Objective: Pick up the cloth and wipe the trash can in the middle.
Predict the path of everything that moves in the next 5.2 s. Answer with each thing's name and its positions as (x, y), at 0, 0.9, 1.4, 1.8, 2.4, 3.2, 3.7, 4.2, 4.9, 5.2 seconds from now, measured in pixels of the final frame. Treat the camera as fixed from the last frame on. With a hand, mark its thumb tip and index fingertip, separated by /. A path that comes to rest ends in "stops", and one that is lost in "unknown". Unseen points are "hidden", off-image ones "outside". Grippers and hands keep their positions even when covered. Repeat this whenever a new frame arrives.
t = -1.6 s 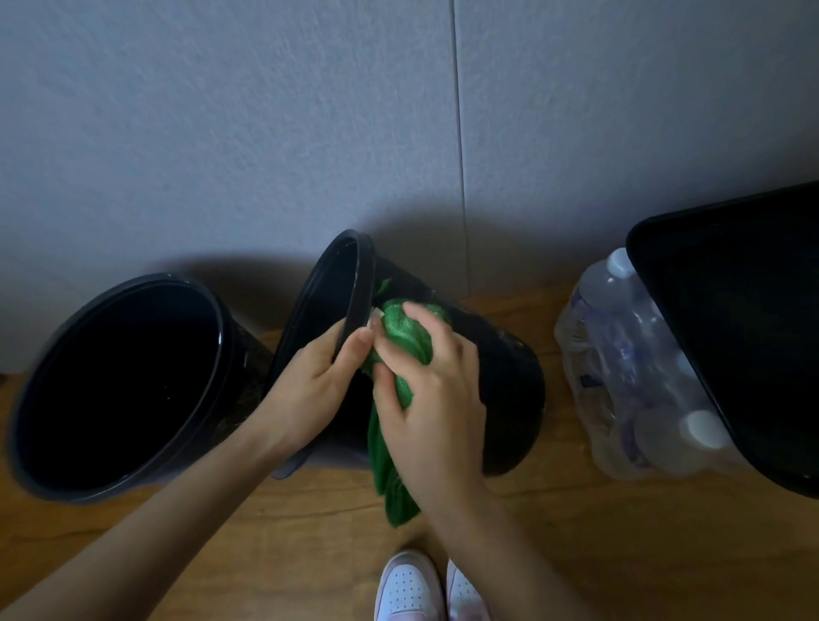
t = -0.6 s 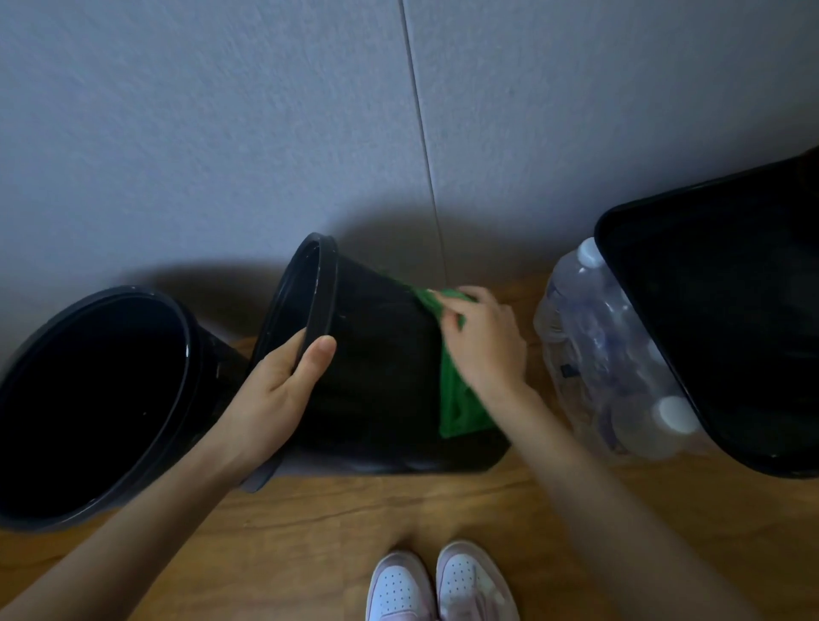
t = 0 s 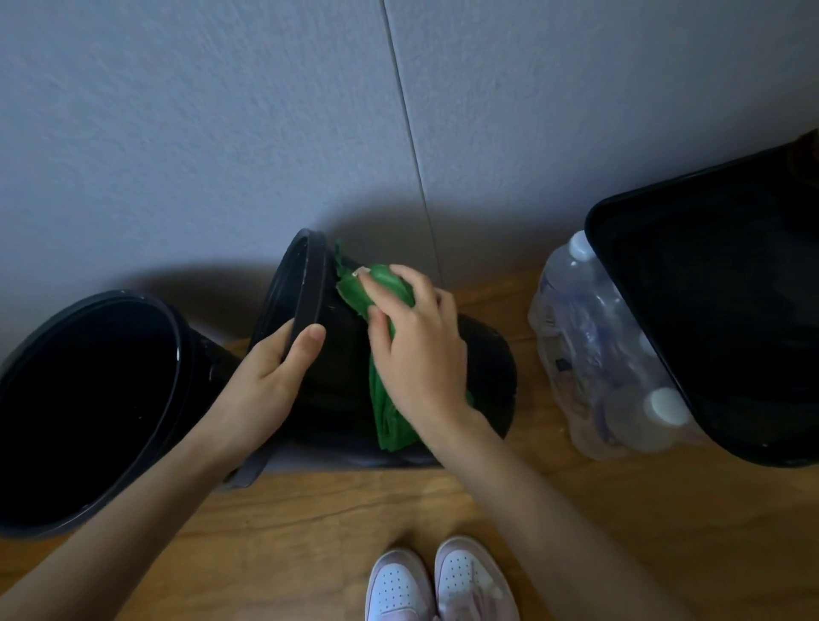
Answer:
green cloth: (384, 352) (381, 332) (514, 402) (418, 348) (478, 388) (504, 403) (389, 370) (504, 404) (505, 414) (496, 421)
plain black trash can: (365, 371) (364, 371) (371, 379) (364, 370) (368, 374) (362, 377) (357, 380) (360, 382) (366, 385) (366, 395)
left hand: (325, 322)/(355, 323) (326, 322)/(343, 335) (329, 342)/(347, 319) (333, 299)/(347, 309) (311, 324)/(342, 327) (322, 346)/(351, 348) (330, 355)/(356, 343) (317, 353)/(345, 347) (337, 372)/(358, 366) (321, 353)/(339, 338)
right hand: (373, 308)/(358, 268) (364, 304)/(348, 264) (509, 340)/(499, 322) (417, 334)/(400, 298) (470, 313)/(464, 306) (492, 336)/(483, 327) (375, 283)/(368, 248) (490, 338)/(482, 328) (492, 345)/(483, 332) (487, 356)/(478, 333)

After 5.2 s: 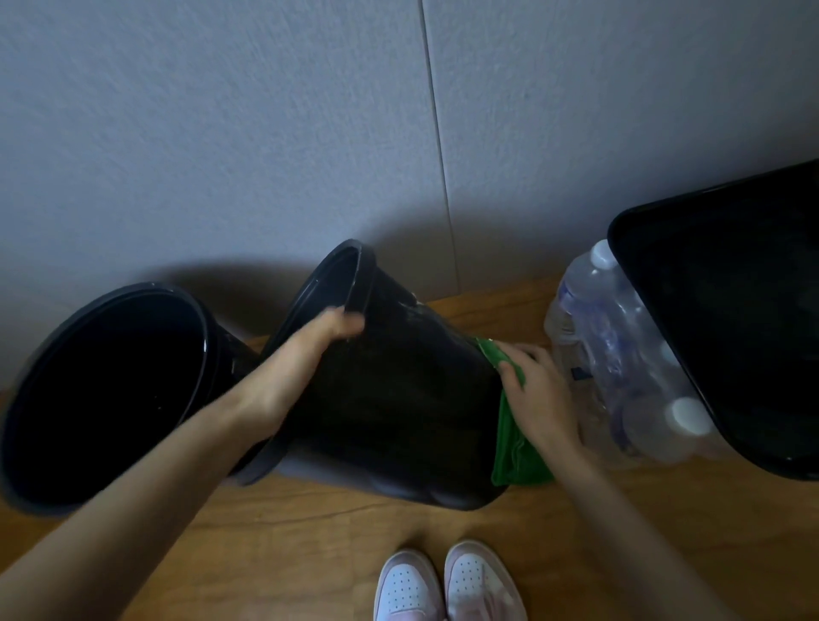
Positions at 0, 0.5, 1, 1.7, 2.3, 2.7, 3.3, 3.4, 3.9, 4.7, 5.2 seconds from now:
green cloth: (512, 425) (499, 408) (394, 355) (422, 381) (503, 400) (454, 363) (373, 323) (370, 334) (419, 347) (439, 347) (497, 373)
plain black trash can: (390, 391) (378, 377) (373, 371) (380, 366) (380, 365) (369, 363) (363, 371) (359, 372) (363, 363) (370, 370) (376, 366)
left hand: (349, 348)/(364, 335) (372, 300)/(390, 311) (371, 294)/(392, 320) (354, 304)/(378, 321) (346, 296)/(371, 314) (333, 284)/(357, 301) (339, 295)/(365, 314) (339, 296)/(361, 319) (350, 280)/(359, 329) (337, 301)/(360, 329) (366, 313)/(382, 348)
right hand: (505, 361)/(496, 338) (494, 352)/(489, 321) (382, 323)/(376, 275) (420, 317)/(415, 282) (509, 345)/(503, 322) (453, 342)/(443, 308) (351, 308)/(340, 272) (343, 308)/(330, 268) (411, 339)/(393, 299) (397, 271)/(394, 268) (485, 301)/(482, 296)

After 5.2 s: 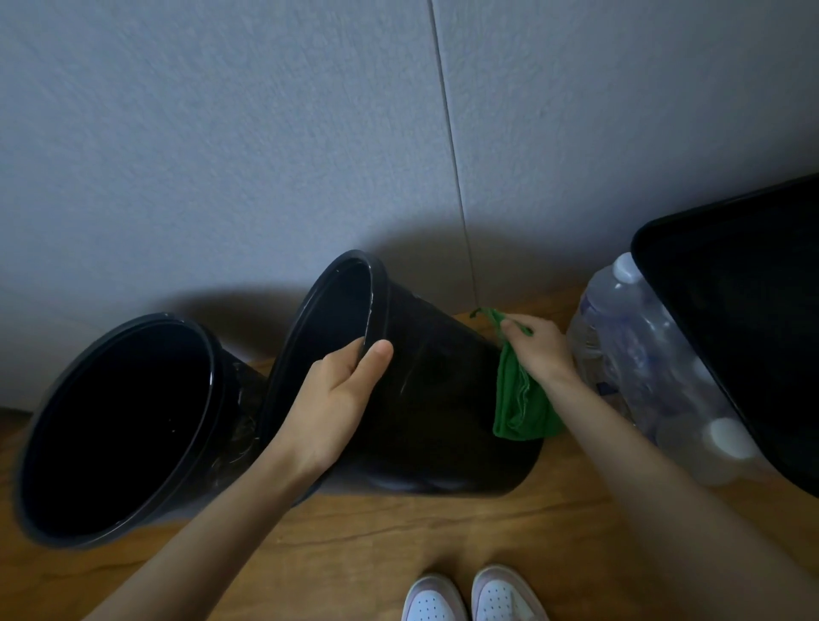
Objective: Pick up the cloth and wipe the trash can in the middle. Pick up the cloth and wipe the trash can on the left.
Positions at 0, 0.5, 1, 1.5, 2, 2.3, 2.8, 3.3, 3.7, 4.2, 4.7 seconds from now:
green cloth: (521, 391) (523, 349) (531, 338) (521, 322) (504, 338) (578, 342) (520, 338) (555, 373) (561, 391) (573, 366) (416, 426)
plain black trash can: (399, 391) (360, 348) (343, 374) (325, 385) (325, 385) (325, 385) (325, 385) (325, 385) (344, 381) (402, 386) (419, 423)
left hand: (388, 337)/(404, 371) (421, 386)/(421, 396) (433, 438)/(424, 433) (505, 321)/(492, 310) (429, 298)/(466, 290) (501, 306)/(501, 334) (527, 268)/(552, 263) (499, 306)/(470, 297) (418, 450)/(430, 437) (385, 343)/(396, 322) (347, 313)/(381, 346)
right hand: (506, 318)/(502, 312) (535, 282)/(514, 289) (531, 285)/(523, 277) (542, 264)/(522, 258) (618, 262)/(557, 276) (613, 284)/(613, 302) (583, 273)/(561, 282) (568, 343)/(548, 327) (564, 366)/(564, 355) (578, 355)/(571, 322) (413, 485)/(371, 402)

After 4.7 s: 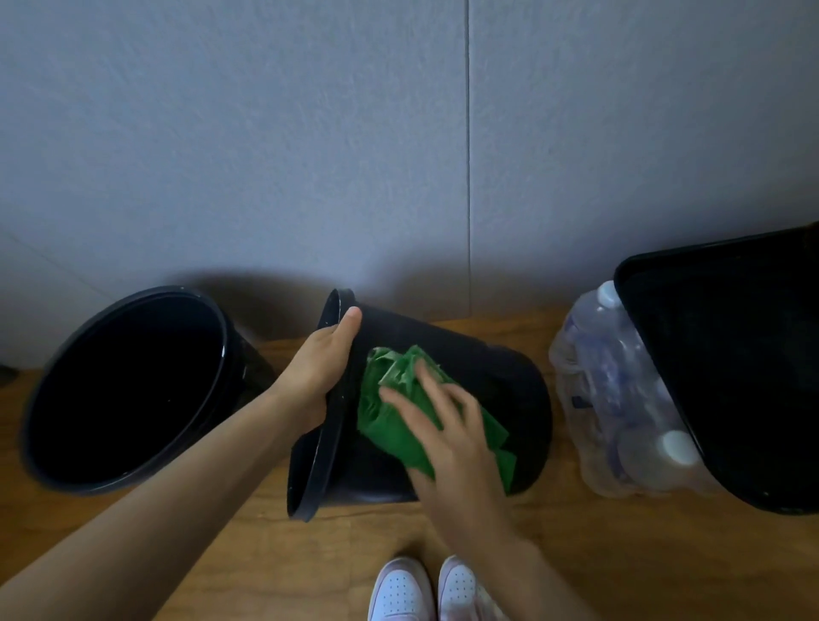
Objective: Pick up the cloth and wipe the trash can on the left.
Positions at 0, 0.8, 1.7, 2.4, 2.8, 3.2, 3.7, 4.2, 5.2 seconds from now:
green cloth: (412, 410) (511, 403) (507, 432) (425, 383) (510, 412) (467, 390) (546, 431) (465, 358) (528, 410)
plain black trash can: (416, 407) (419, 411) (404, 388) (413, 393) (417, 398) (422, 401) (434, 400) (425, 395) (426, 395)
left hand: (361, 305)/(387, 338) (365, 326)/(382, 351) (366, 364)/(379, 349) (383, 329)/(406, 340) (358, 339)/(382, 352) (391, 352)/(414, 356) (390, 355)/(405, 371) (406, 342)/(393, 357) (383, 336)/(398, 352)
right hand: (403, 463)/(376, 384) (492, 334)/(487, 351) (510, 367)/(498, 372) (385, 369)/(387, 335) (499, 353)/(491, 354) (425, 339)/(426, 310) (529, 363)/(521, 382) (430, 297)/(424, 286) (512, 346)/(501, 364)

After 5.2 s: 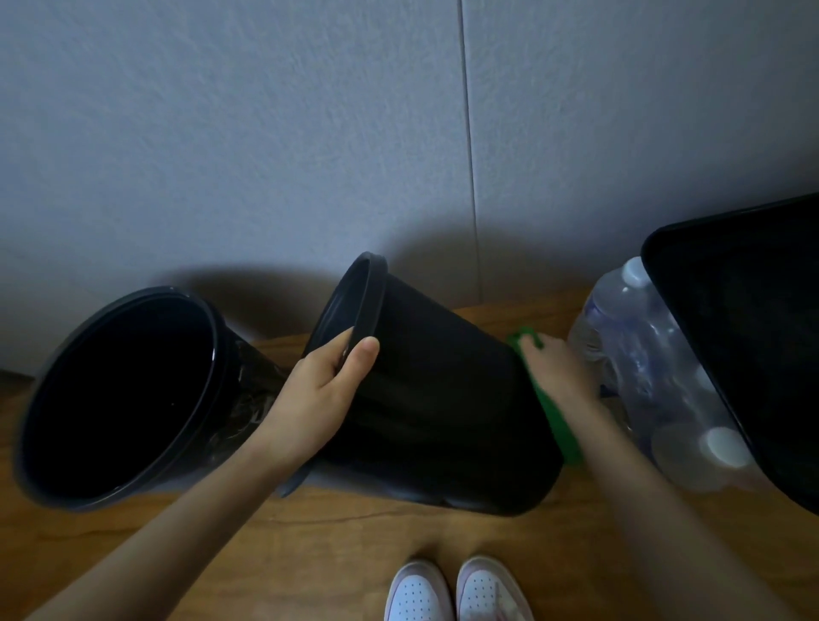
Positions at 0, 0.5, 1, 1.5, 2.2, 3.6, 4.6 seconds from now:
green cloth: (546, 403) (460, 372) (564, 428) (620, 348) (654, 345) (231, 444) (291, 385)
plain black trash can: (429, 397) (410, 401) (428, 399) (448, 325) (468, 320) (451, 330) (451, 330)
black trash can with white deer logo: (138, 397) (138, 397) (138, 397) (138, 397) (138, 397) (138, 397) (167, 433)
left hand: (374, 334)/(396, 349) (367, 327)/(390, 342) (401, 375)/(404, 332) (509, 381)/(526, 343) (546, 364)/(559, 331) (190, 432)/(188, 399) (85, 417)/(101, 415)
right hand: (526, 334)/(516, 354) (404, 326)/(410, 289) (553, 357)/(546, 371) (650, 263)/(611, 260) (720, 218)/(644, 268) (210, 467)/(231, 427) (274, 395)/(300, 369)

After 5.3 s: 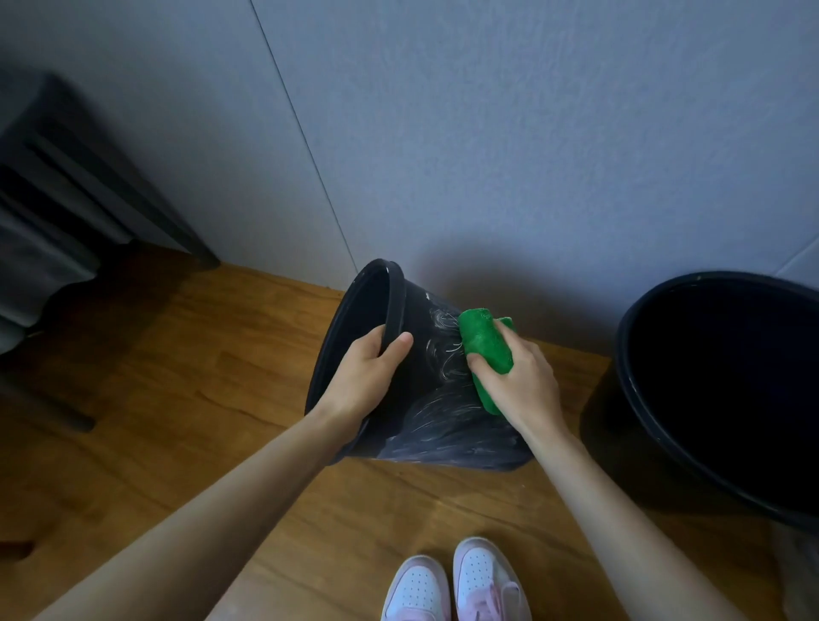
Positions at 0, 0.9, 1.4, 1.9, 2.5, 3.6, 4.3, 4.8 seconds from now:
green cloth: (485, 352) (495, 358) (434, 343) (477, 354) (512, 372) (435, 332) (531, 379) (440, 373)
left hand: (407, 326)/(419, 338) (373, 309)/(396, 331) (383, 315)/(390, 351) (375, 319)/(391, 344) (393, 327)/(414, 339) (396, 347)/(409, 371) (401, 295)/(412, 312) (400, 291)/(416, 322)
right hand: (470, 353)/(491, 316) (493, 350)/(507, 327) (429, 345)/(435, 303) (466, 357)/(471, 322) (499, 380)/(503, 342) (422, 330)/(427, 295) (526, 364)/(529, 342) (419, 379)/(432, 337)

